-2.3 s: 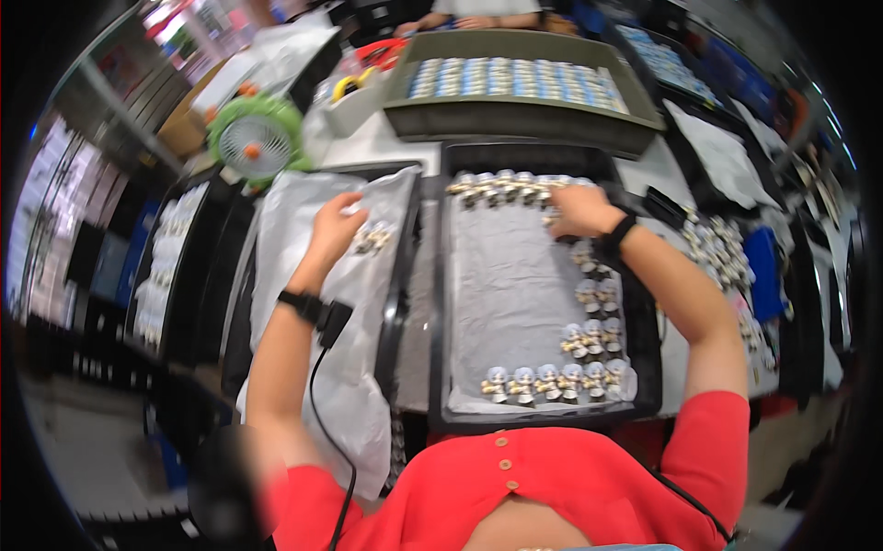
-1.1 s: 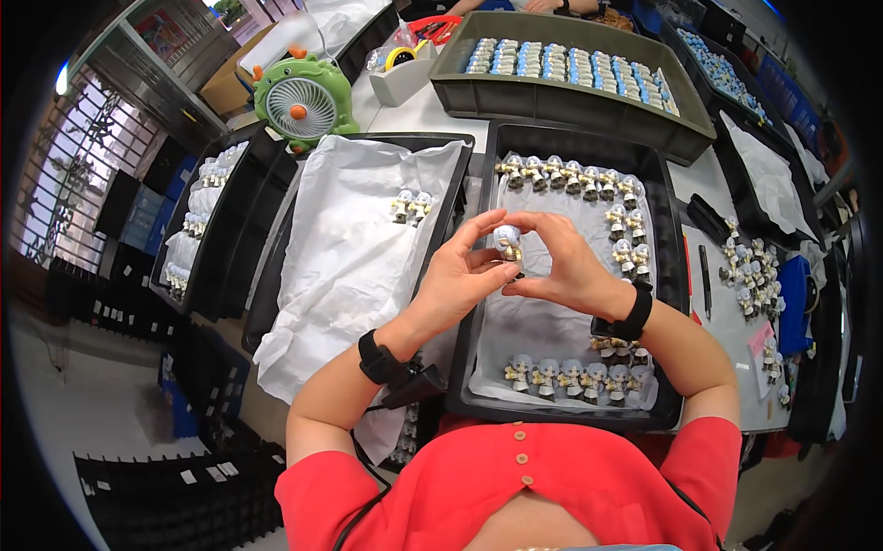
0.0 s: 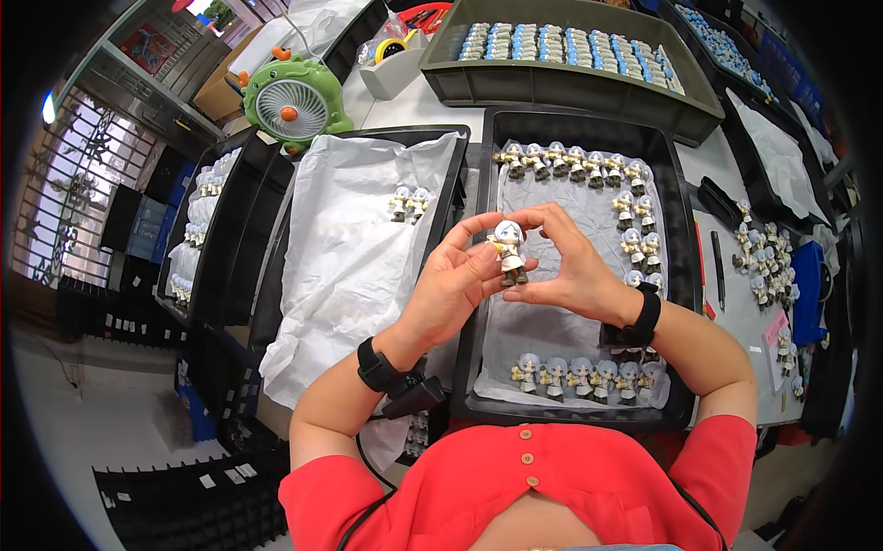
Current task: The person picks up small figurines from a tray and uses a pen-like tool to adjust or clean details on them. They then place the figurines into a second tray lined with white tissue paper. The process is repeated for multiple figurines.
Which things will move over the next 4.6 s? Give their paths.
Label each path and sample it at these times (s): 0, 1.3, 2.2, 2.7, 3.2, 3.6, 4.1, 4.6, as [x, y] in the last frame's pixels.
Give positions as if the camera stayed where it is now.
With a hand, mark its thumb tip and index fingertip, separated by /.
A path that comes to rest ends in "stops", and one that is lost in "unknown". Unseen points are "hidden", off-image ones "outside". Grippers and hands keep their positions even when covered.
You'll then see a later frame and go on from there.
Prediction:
white-haired figurine: [509, 251] [507, 250] [508, 258] [497, 246] [493, 239] [493, 227] [504, 236] [505, 237]
left hand: [492, 242]/[504, 214] [484, 235]/[523, 247] [495, 247]/[532, 236] [482, 235]/[517, 226] [479, 235]/[499, 219] [484, 239]/[486, 213] [503, 252]/[489, 216] [503, 256]/[490, 230]
right hand: [514, 296]/[514, 222] [513, 286]/[517, 209] [512, 298]/[512, 222] [508, 291]/[514, 220] [517, 271]/[529, 257] [520, 263]/[530, 254] [516, 266]/[525, 218] [513, 271]/[513, 217]

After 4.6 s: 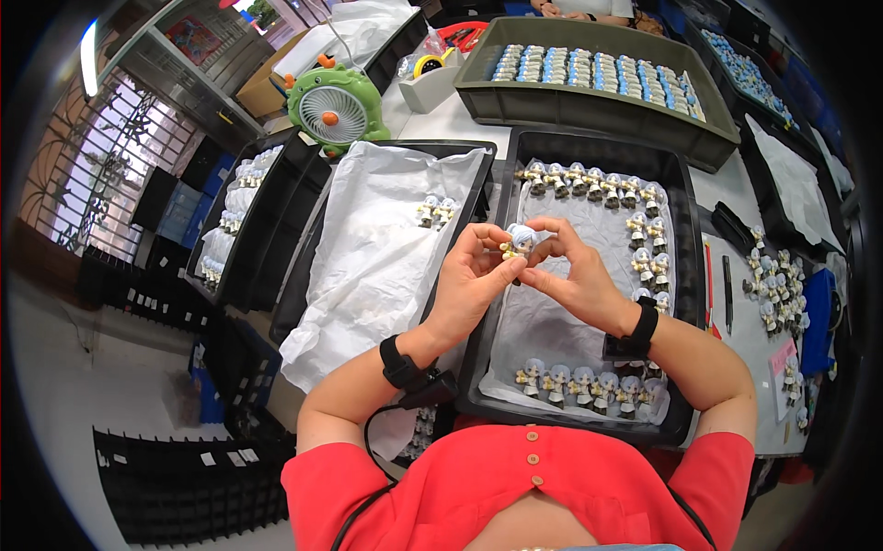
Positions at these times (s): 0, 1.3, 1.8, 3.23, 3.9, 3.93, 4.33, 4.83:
white-haired figurine: [520, 244] [420, 202] [420, 202] hidden [413, 205] stops
white-haired figurine: [636, 229] [636, 229] [636, 229] [624, 228] [552, 349] [552, 348] [534, 309] [516, 276]
left hand: [517, 261]/[507, 237] [416, 202]/[411, 194] [416, 205]/[412, 191] [478, 202]/[484, 173] [498, 268]/[508, 227] [498, 267]/[509, 229] [510, 265]/[518, 238] [524, 282]/[519, 230]
right hand: [525, 275]/[530, 226] [545, 261]/[540, 231] [539, 268]/[534, 252] [623, 228]/[623, 208] [551, 348]/[532, 307] [553, 352]/[534, 313] [552, 330]/[533, 298] [534, 279]/[517, 244]

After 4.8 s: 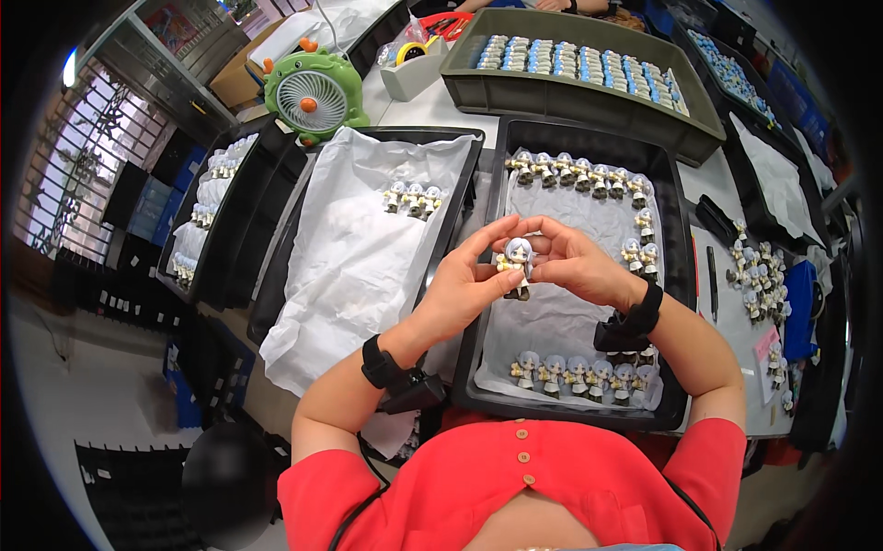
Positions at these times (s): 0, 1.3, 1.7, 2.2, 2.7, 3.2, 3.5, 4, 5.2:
white-haired figurine: [516, 266] [515, 255] [515, 250] [522, 253] [510, 254] [512, 253] [517, 249] [540, 292] [528, 297]
small red pointed tool: hidden hidden hidden hidden hidden hidden [709, 312] [699, 314] [547, 315]
left hand: [520, 272]/[512, 220] [514, 269]/[504, 221] [506, 260]/[502, 215] [503, 254]/[505, 223] [515, 262]/[512, 227] [514, 264]/[507, 226] [503, 255]/[502, 226] [525, 278]/[532, 258] [536, 275]/[556, 273]
right hand: [530, 269]/[509, 234] [532, 249]/[514, 233] [533, 248]/[514, 226] [532, 251]/[513, 233] [522, 272]/[504, 239] [522, 276]/[499, 243] [517, 276]/[503, 245] [698, 295]/[700, 287] [558, 316]/[555, 309]

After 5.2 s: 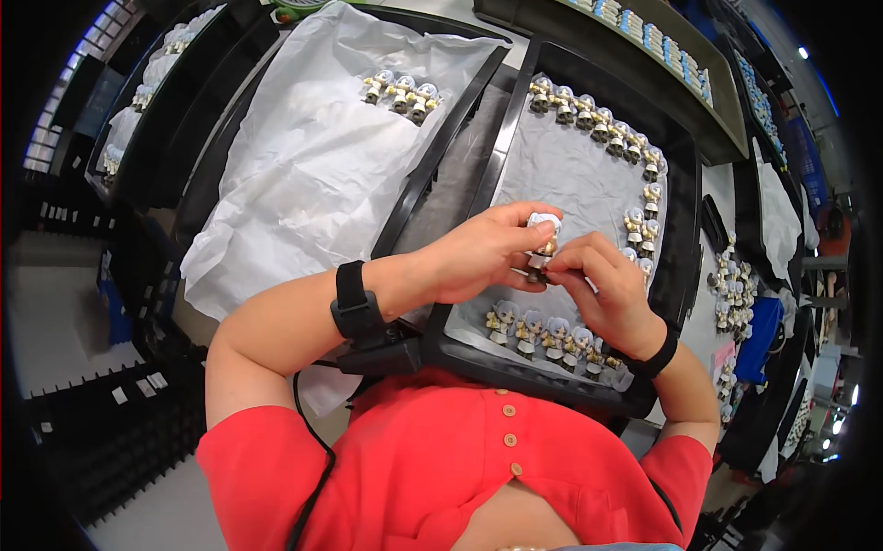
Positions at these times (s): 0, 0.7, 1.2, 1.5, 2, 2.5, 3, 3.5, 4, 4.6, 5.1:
right hand: [560, 273]/[563, 266] [572, 274]/[578, 270] [560, 279]/[573, 276] [556, 282]/[569, 279] [567, 282]/[587, 285] [557, 282]/[572, 282] [555, 286]/[570, 288] [562, 281]/[578, 283] [574, 274]/[589, 274] [557, 284]/[575, 286] [562, 284]/[586, 291]

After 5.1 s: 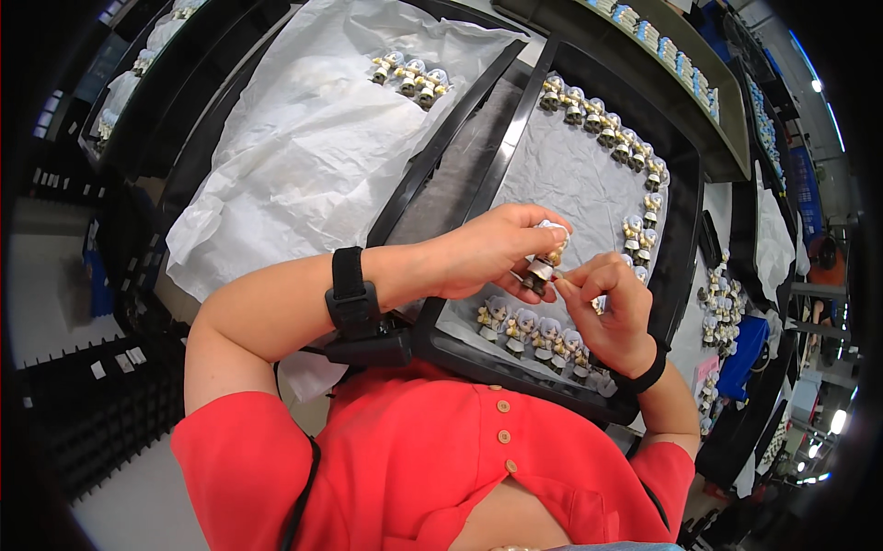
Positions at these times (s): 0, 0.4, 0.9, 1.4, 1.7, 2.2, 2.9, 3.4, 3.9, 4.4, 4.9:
white-haired figurine: [546, 256] [545, 254] [546, 256] [547, 253] [547, 254] [550, 242] [544, 231] [506, 209] [535, 194] [551, 189] [568, 212]
small red pointed tool: [559, 274] [550, 274] [549, 276] [551, 271] [555, 283] [694, 244] [692, 274] stops
left hand: [566, 231]/[569, 237] [567, 232]/[570, 236] [568, 229]/[571, 236] [567, 233]/[572, 235] [567, 230]/[571, 233] [557, 215]/[558, 215] [540, 154]/[571, 205] [480, 113]/[527, 209] [502, 126]/[564, 188] [524, 139]/[558, 155] [564, 254]/[585, 169]
right hand: [561, 285]/[585, 294] [553, 283]/[570, 289] [554, 281]/[572, 287] [556, 283]/[572, 287] [558, 291]/[581, 298] [688, 247]/[699, 215] [717, 235]/[729, 209] [502, 255]/[548, 160] [529, 229]/[561, 167] [538, 218]/[572, 171] [560, 208]/[588, 190]

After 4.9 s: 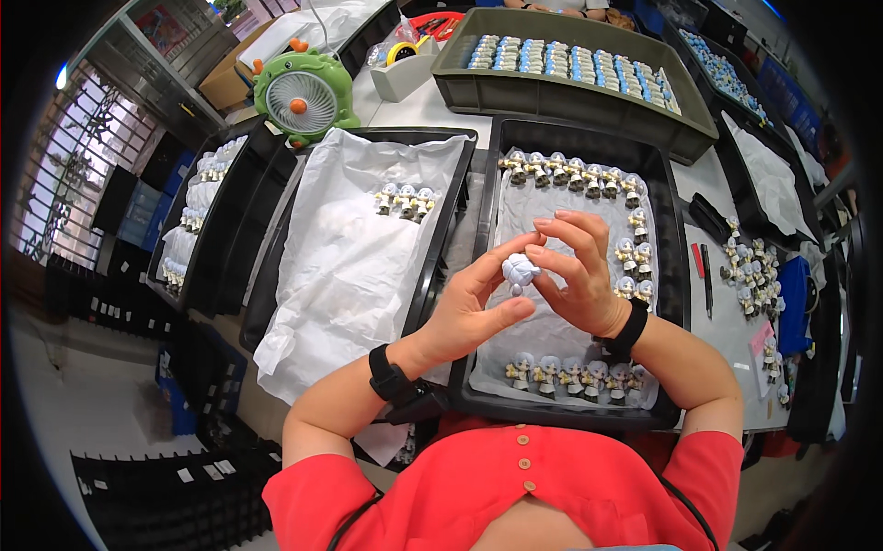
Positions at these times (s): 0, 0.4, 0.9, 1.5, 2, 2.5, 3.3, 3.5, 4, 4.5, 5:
white-haired figurine: [520, 271] [509, 255] [511, 255] [370, 170] [364, 192] stops
white-haired figurine: [626, 253] [626, 253] [626, 253] [626, 253] [626, 253] [626, 253] [543, 235] [539, 254] [528, 248] [522, 239] [523, 240]
left hand: [531, 302]/[531, 231] [494, 244]/[514, 218] [514, 274]/[513, 220] [375, 165]/[367, 155] [368, 192]/[359, 182] [373, 197]/[364, 187] [537, 261]/[530, 205] [535, 266]/[536, 224] [519, 250]/[519, 218] [504, 235]/[513, 209] [519, 256]/[515, 211]
right hand: [536, 266]/[532, 248] [522, 286]/[523, 235] [523, 281]/[520, 219] [526, 271]/[519, 231] [552, 229]/[546, 201] [590, 196]/[588, 177] [543, 250]/[543, 190] [529, 270]/[539, 220] [527, 281]/[536, 219] [525, 278]/[531, 219] [525, 280]/[530, 223]

